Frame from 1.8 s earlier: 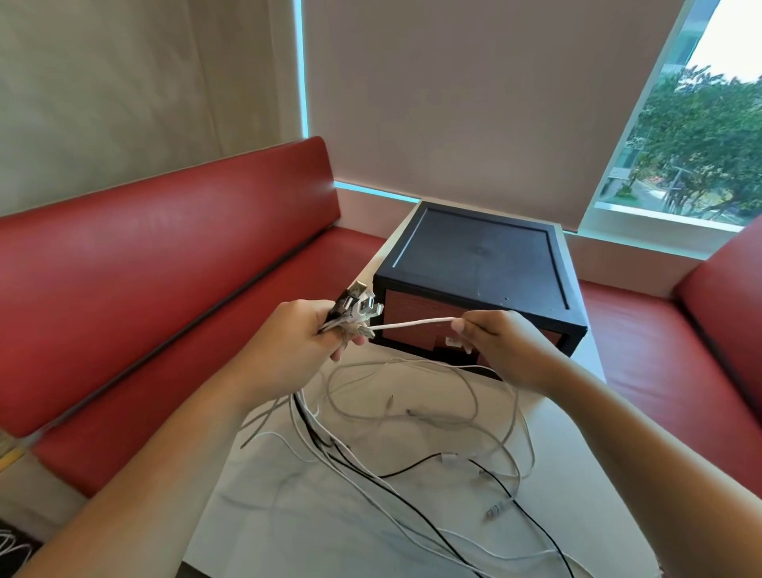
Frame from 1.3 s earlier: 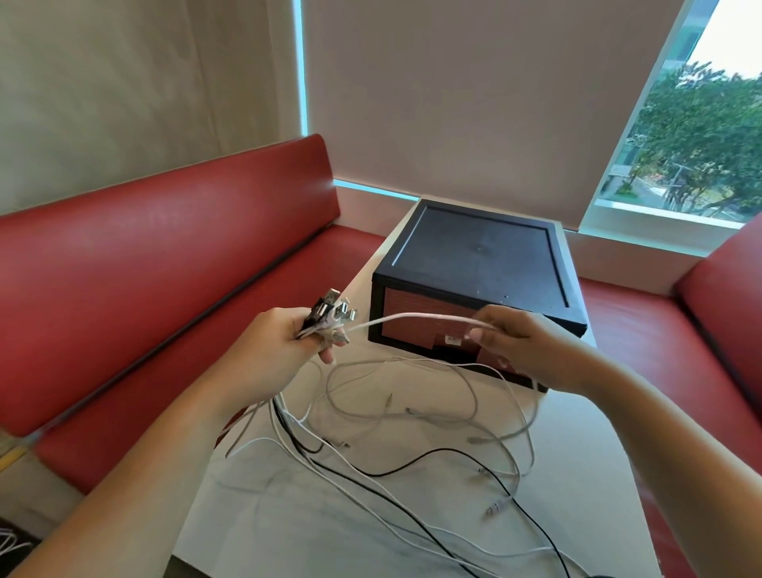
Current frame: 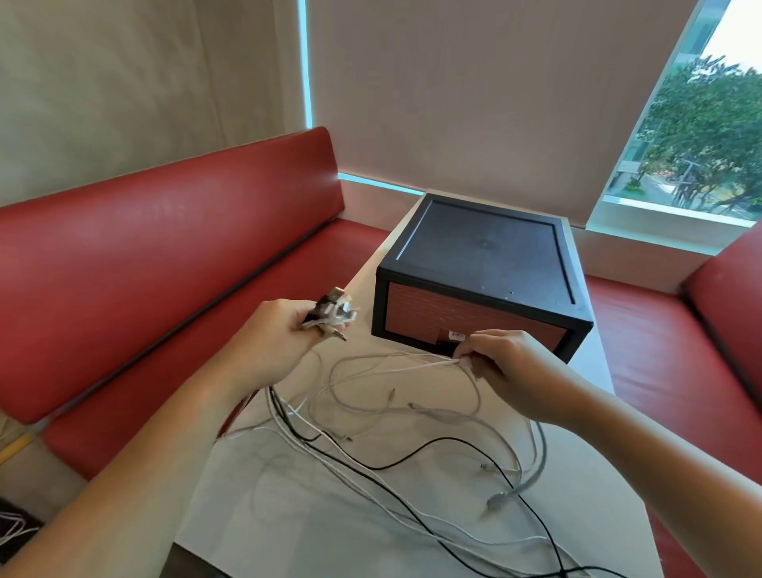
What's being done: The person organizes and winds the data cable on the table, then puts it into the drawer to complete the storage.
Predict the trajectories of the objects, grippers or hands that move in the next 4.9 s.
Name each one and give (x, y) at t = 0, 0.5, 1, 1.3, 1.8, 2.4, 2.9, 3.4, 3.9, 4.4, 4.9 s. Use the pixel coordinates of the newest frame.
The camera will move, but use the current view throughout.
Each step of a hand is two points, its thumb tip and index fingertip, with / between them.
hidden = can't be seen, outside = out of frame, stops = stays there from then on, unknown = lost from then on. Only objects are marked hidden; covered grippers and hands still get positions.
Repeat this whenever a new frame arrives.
bundle of black and white data cables: (281, 405) (316, 422) (282, 391) (283, 389) (289, 388) (287, 382) (286, 369) (303, 350) (273, 250) (313, 189) (357, 234)
left hand: (349, 323)/(348, 325) (362, 347)/(362, 368) (323, 313)/(318, 329) (317, 311)/(315, 328) (319, 307)/(314, 329) (308, 301)/(308, 322) (305, 273)/(314, 297) (311, 220)/(294, 256) (203, 94)/(207, 155) (150, 16)/(157, 79) (231, 81)/(239, 123)
right hand: (472, 356)/(453, 361) (413, 361)/(419, 366) (441, 373)/(440, 376) (450, 384)/(452, 388) (469, 393)/(446, 394) (472, 397)/(455, 397) (555, 391)/(537, 385) (401, 365)/(399, 325) (312, 284)/(321, 301) (467, 226)/(470, 249) (522, 269)/(540, 295)

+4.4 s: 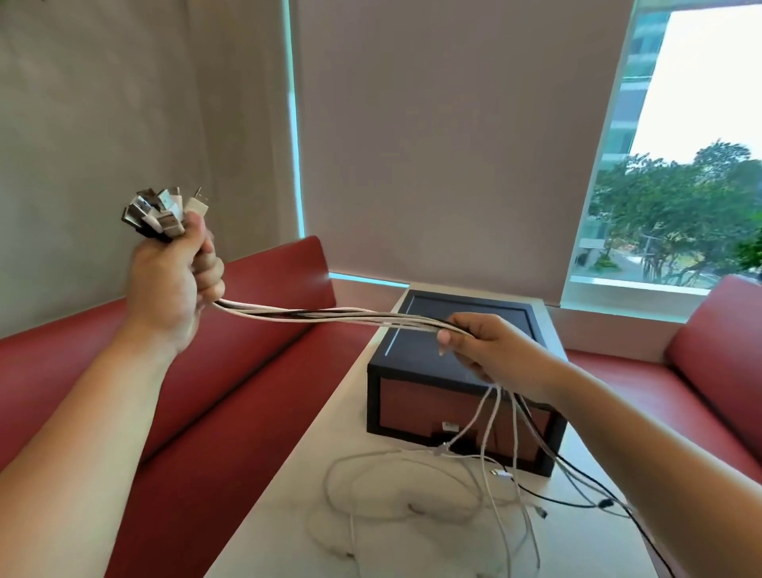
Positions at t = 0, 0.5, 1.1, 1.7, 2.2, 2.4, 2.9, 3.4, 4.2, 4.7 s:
bundle of black and white data cables: (310, 315) (346, 344) (419, 387) (422, 399) (334, 316) (299, 302) (276, 280) (289, 274) (302, 294) (281, 291)
left hand: (196, 210)/(198, 251) (248, 239)/(253, 270) (434, 336)/(436, 358) (463, 407)/(455, 380) (349, 252)/(349, 267) (309, 234)/(310, 251) (283, 218)/(283, 237) (296, 207)/(299, 219) (313, 235)/(312, 256) (275, 226)/(276, 245)
right hand: (435, 332)/(441, 351) (491, 361)/(510, 384) (440, 368)/(466, 383) (439, 380)/(454, 391) (481, 327)/(504, 345) (498, 325)/(517, 343) (520, 302)/(533, 326) (563, 216)/(580, 223) (555, 292)/(571, 298) (601, 407)/(601, 417)

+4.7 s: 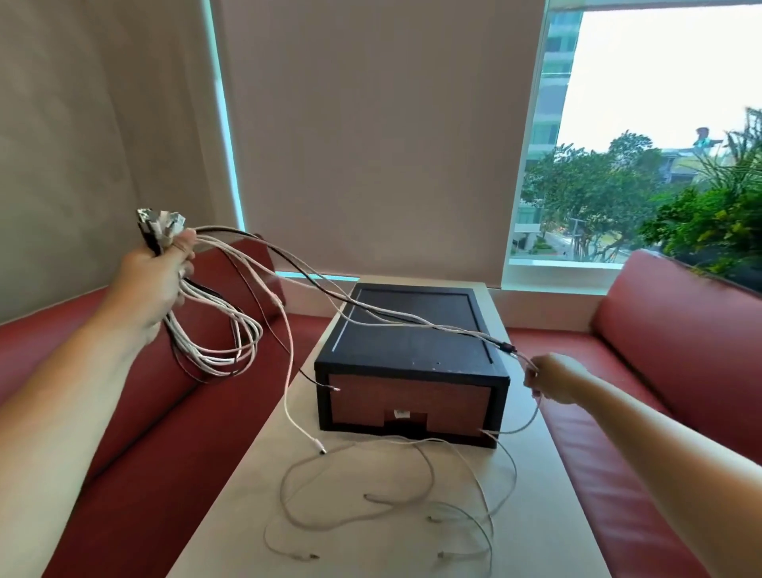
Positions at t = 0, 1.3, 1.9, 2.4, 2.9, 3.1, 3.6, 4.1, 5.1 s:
bundle of black and white data cables: (205, 296) (280, 328) (311, 363) (295, 341) (275, 431) (281, 424) (294, 384) (290, 361) (307, 416)
left hand: (191, 226)/(194, 246) (287, 255)/(272, 275) (268, 267)/(272, 284) (157, 213)/(146, 255) (206, 251)/(186, 295) (223, 248)/(208, 293) (259, 244)/(249, 288) (192, 228)/(190, 280) (204, 295)/(195, 338)
right hand: (532, 379)/(533, 388) (404, 329)/(412, 319) (385, 292)/(396, 309) (531, 371)/(528, 386) (480, 476)/(479, 448) (459, 467)/(433, 403) (265, 445)/(272, 376) (349, 397)/(367, 402) (502, 439)/(496, 437)

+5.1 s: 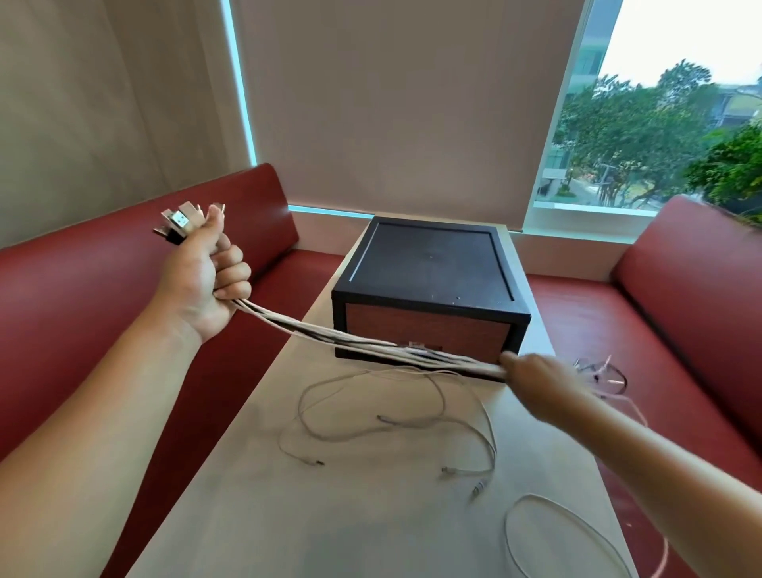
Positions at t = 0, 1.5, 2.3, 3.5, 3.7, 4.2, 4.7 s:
bundle of black and white data cables: (327, 336) (311, 455) (290, 507) (304, 510) (301, 511) (304, 499) (324, 477)
white data cable: (387, 421) (387, 421) (375, 412) (376, 370) (375, 367) (383, 369) (355, 390)
left hand: (220, 204)/(212, 248) (262, 322)/(237, 347) (295, 396)/(278, 412) (301, 409)/(287, 430) (298, 405)/(294, 432) (299, 396)/(294, 423) (312, 402)/(307, 403)
right hand: (519, 371)/(513, 369) (526, 501)/(544, 490) (399, 414)/(397, 421) (395, 384)/(387, 372) (398, 370)/(393, 356) (418, 339)/(410, 352) (356, 400)/(351, 387)

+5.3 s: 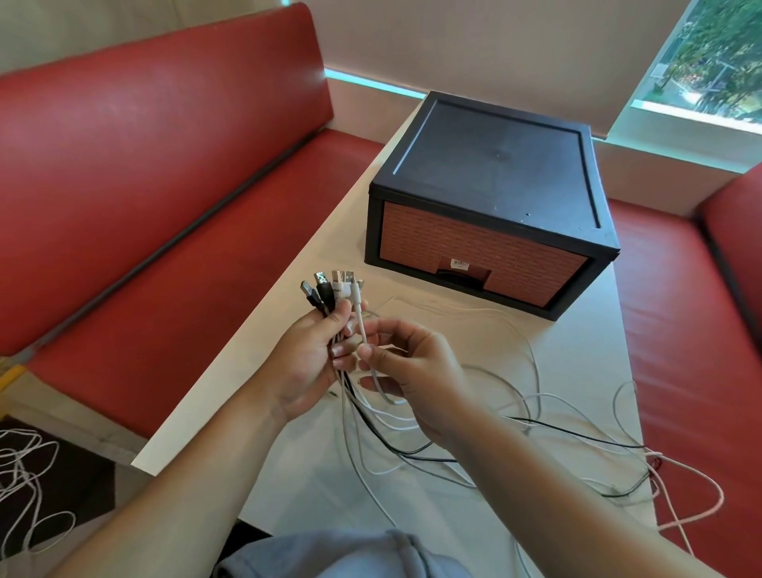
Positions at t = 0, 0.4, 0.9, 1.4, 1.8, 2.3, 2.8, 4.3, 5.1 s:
bundle of black and white data cables: (354, 396) (358, 395) (365, 393) (359, 355) (333, 304) (271, 267) (245, 277) (187, 303) (341, 354)
white data cable: (374, 375) (379, 375) (386, 400) (383, 336) (372, 286) (360, 241) (383, 236) (399, 229) (474, 265)
left hand: (349, 299)/(368, 307) (355, 300)/(377, 289) (364, 298)/(385, 305) (325, 264)/(350, 285) (277, 191)/(306, 221) (135, 85)/(180, 121) (104, 62)/(155, 103) (198, 144)/(207, 144) (437, 246)/(437, 262)
right hand: (355, 349)/(355, 334) (359, 339)/(357, 324) (360, 341)/(376, 346) (373, 336)/(388, 360) (394, 292)/(403, 308) (459, 275)/(469, 296) (482, 274)/(500, 298) (543, 267)/(565, 293) (448, 262)/(454, 271)

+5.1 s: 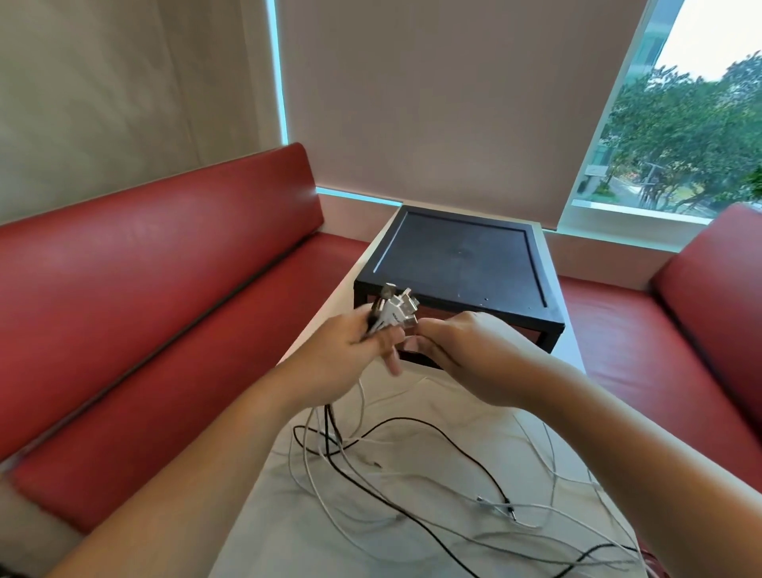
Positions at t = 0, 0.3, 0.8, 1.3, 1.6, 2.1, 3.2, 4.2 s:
bundle of black and white data cables: (331, 423) (300, 407) (281, 401) (272, 397) (277, 398) (281, 370) (268, 275) (373, 366)
white data cable: (407, 340) (395, 335) (386, 332) (388, 336) (396, 337) hidden hidden hidden
left hand: (403, 329)/(404, 342) (358, 315)/(345, 329) (335, 306)/(323, 323) (323, 306)/(310, 324) (327, 305)/(323, 323) (290, 228)/(258, 259) (119, 79)/(120, 145) (433, 345)/(419, 329)
right hand: (409, 341)/(420, 348) (426, 340)/(447, 360) (428, 342)/(456, 368) (455, 351)/(447, 370) (460, 352)/(468, 379) (480, 408)/(508, 391) (366, 332)/(385, 357) (419, 325)/(444, 349)

